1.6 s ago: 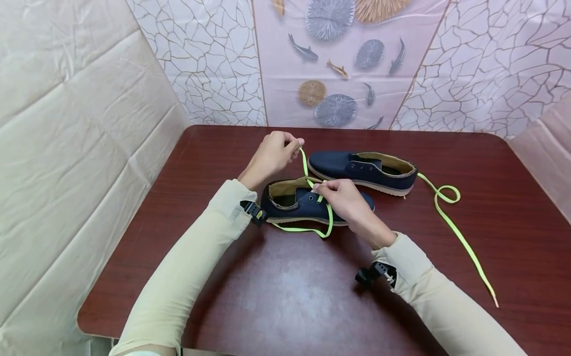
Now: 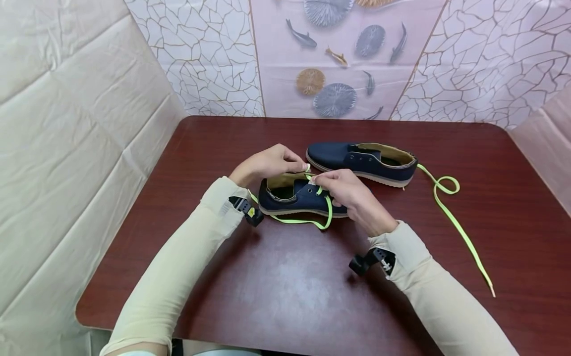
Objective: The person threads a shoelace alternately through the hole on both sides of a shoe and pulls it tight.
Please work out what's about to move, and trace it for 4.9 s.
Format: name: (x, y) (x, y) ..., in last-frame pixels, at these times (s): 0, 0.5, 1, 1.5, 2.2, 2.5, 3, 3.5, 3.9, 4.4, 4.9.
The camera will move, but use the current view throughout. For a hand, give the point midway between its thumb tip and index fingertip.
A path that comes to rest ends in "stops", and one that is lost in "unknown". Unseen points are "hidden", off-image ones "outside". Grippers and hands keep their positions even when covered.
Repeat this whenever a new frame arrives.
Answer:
neon green shoelace: (319, 190) (319, 192) (310, 186) (319, 186) (315, 186) (315, 186) (315, 187) (316, 188) (317, 191) (318, 206) (318, 209)
left hand: (310, 171) (309, 176) (304, 165) (304, 156) (310, 143) (304, 131) (284, 134) (305, 172) (338, 222) (334, 237) (334, 245)
right hand: (317, 183) (317, 187) (316, 191) (328, 184) (329, 194) (331, 194) (327, 214) (333, 226) (346, 231) (376, 223) (387, 204)

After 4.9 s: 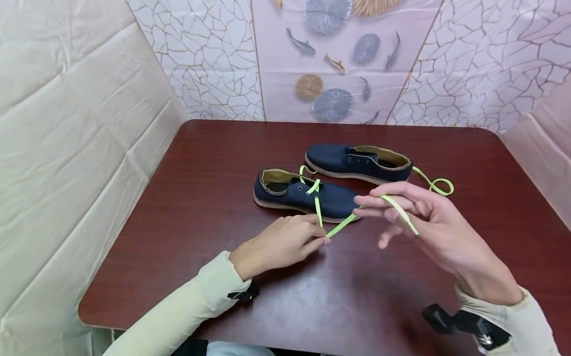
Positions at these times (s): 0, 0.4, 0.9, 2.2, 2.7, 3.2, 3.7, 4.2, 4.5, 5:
neon green shoelace: (318, 208) (318, 209) (317, 206) (317, 200) (316, 195) (316, 192) stops
left hand: (333, 243) (337, 240) (326, 168) (316, 161) (307, 177) stops
right hand: (382, 201) (357, 174) (333, 180) (322, 162) (318, 171) stops

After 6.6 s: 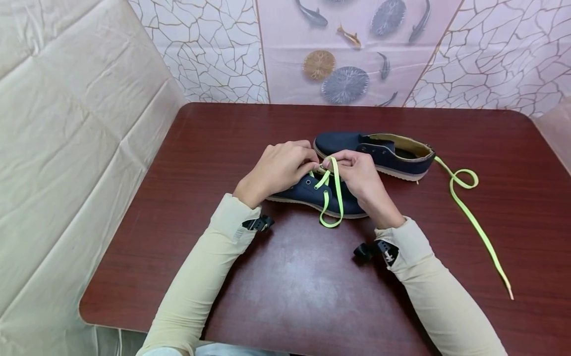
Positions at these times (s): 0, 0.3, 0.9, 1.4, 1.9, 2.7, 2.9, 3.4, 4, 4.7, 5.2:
left hand: (323, 167) (324, 168) (325, 170) (319, 174) (324, 174) (323, 167) (321, 162) (319, 156) (318, 155) (319, 147) (308, 125)
right hand: (329, 162) (327, 163) (327, 169) (326, 173) (327, 173) (328, 166) (325, 166) (328, 176) (333, 165) (330, 158) (325, 165)

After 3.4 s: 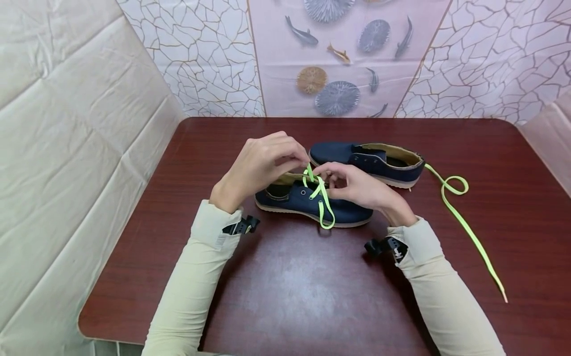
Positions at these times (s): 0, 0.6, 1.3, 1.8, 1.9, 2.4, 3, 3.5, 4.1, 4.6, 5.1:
neon green shoelace: (319, 190) (319, 189) (318, 186) (315, 186) (315, 185) (315, 185) (308, 185) (313, 187) (320, 186) stops
left hand: (311, 165) (310, 163) (311, 156) (299, 135) (294, 130) (282, 120) (309, 156) (321, 170) (321, 178) (320, 169) (305, 190)
right hand: (322, 184) (327, 173) (323, 166) (319, 173) (320, 174) (329, 167) (313, 171) (320, 163) (322, 154) (328, 154) (339, 141)

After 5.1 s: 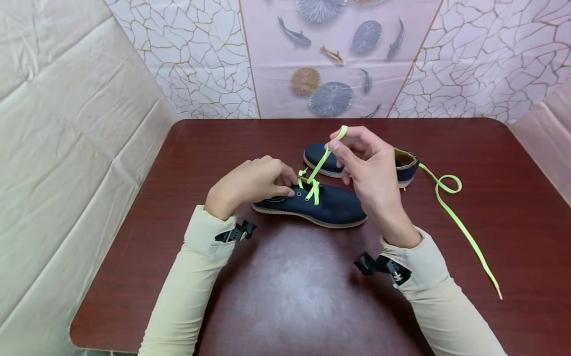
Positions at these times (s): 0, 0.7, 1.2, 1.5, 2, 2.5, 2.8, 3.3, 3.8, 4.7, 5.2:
left hand: (301, 191) (299, 198) (299, 199) (299, 200) (300, 198) (301, 200) (303, 202) (306, 196) (304, 183) (300, 184) (296, 183)
right hand: (334, 142) (310, 172) (306, 183) (307, 186) (308, 190) (311, 191) (311, 191) (306, 182) (307, 179) (306, 182) (307, 191)

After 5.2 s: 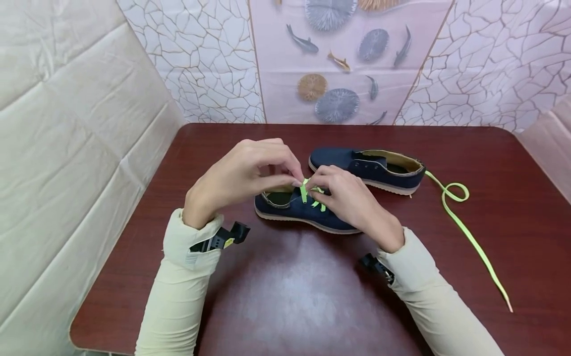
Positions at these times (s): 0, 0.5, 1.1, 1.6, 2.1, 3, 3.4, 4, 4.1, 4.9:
left hand: (303, 186) (301, 185) (306, 187) (308, 187) (301, 185) (292, 208) (275, 210) (269, 213) (270, 212) (280, 185)
right hand: (312, 195) (320, 196) (318, 186) (319, 187) (319, 190) (331, 205) (338, 208) (337, 209) (339, 210) (364, 216)

